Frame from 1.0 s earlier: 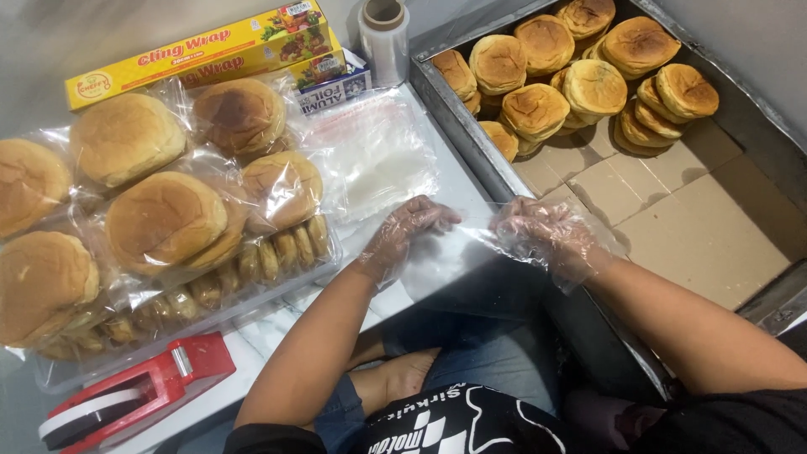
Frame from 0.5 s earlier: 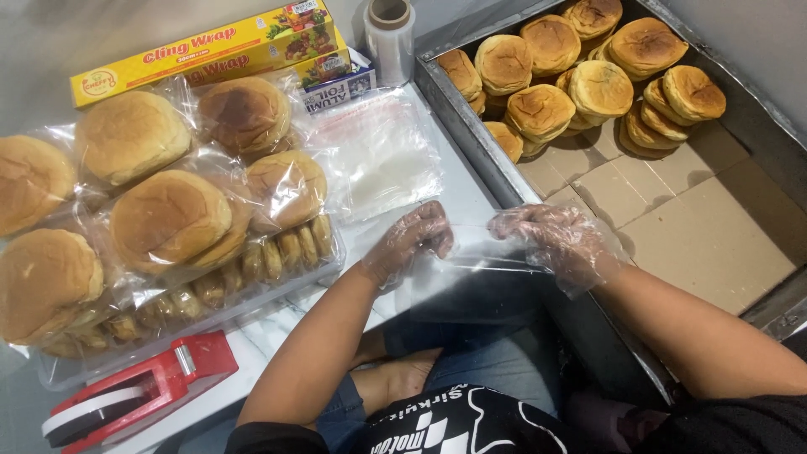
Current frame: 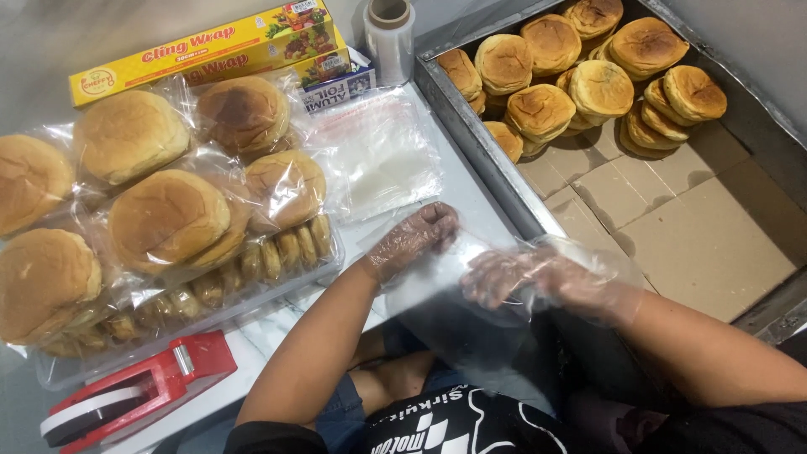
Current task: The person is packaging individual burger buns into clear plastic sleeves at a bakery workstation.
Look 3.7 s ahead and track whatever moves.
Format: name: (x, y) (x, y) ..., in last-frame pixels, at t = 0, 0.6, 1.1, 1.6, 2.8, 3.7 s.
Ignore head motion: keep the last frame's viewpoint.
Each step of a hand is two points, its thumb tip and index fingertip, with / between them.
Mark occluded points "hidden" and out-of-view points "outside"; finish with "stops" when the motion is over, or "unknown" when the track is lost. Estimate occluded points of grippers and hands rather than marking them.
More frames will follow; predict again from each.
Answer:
clear plastic sleeve: (472, 300) (479, 319) (486, 228) (485, 243) (481, 254) (491, 261)
left hand: (455, 217)/(460, 225) (472, 235)/(478, 246) (415, 183)/(444, 173) (431, 200)/(453, 195) (449, 219)/(471, 219) (458, 268)/(475, 229)
right hand: (544, 314)/(497, 318) (488, 269)/(467, 248) (522, 212)/(517, 189) (495, 263)/(471, 241) (473, 282)/(450, 254) (471, 301)/(443, 259)

